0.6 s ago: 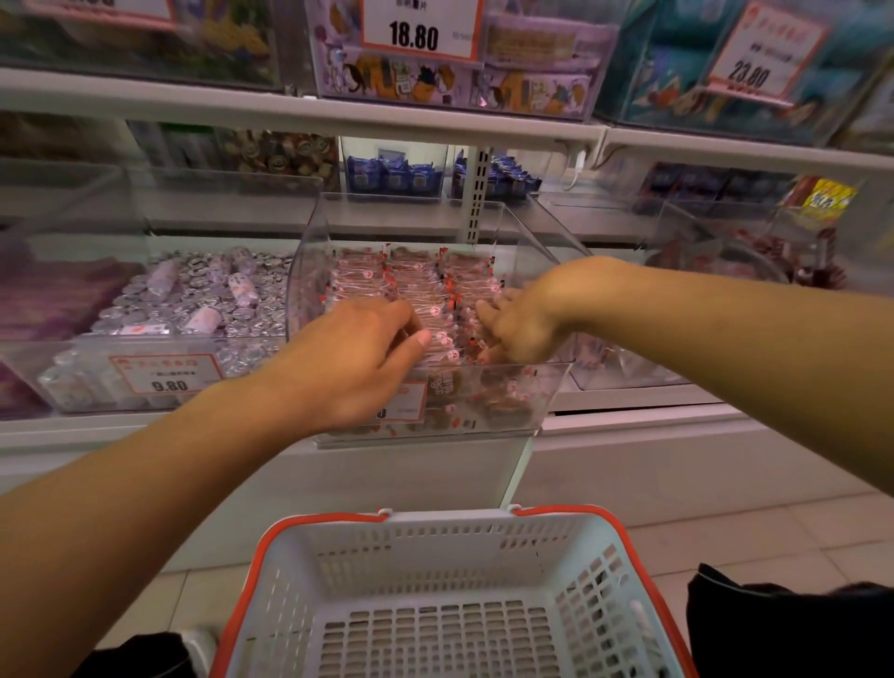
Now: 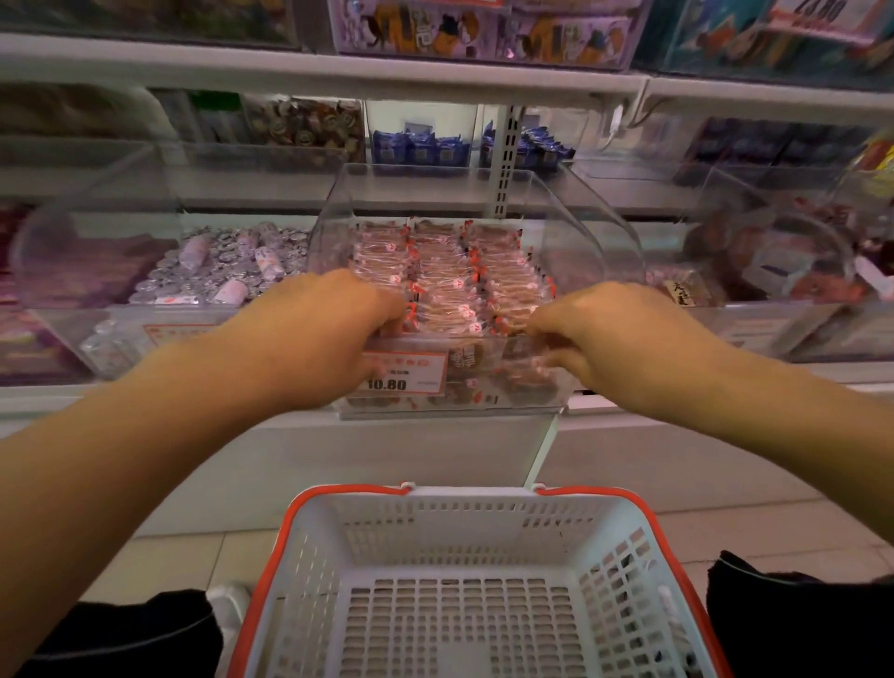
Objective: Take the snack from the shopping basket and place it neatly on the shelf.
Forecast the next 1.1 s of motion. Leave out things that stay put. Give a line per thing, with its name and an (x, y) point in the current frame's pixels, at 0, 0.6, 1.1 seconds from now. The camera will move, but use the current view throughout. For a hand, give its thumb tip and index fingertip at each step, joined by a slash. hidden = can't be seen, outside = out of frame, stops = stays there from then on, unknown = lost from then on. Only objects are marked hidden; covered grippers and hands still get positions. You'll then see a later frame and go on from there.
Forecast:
clear plastic bin of red-wrapped snacks: (444, 296) (447, 263) (447, 268)
left hand: (393, 364)/(393, 340) (389, 326)/(390, 305) (399, 341)/(406, 307)
right hand: (538, 358)/(537, 344) (529, 315)/(530, 316) (532, 319)/(530, 325)

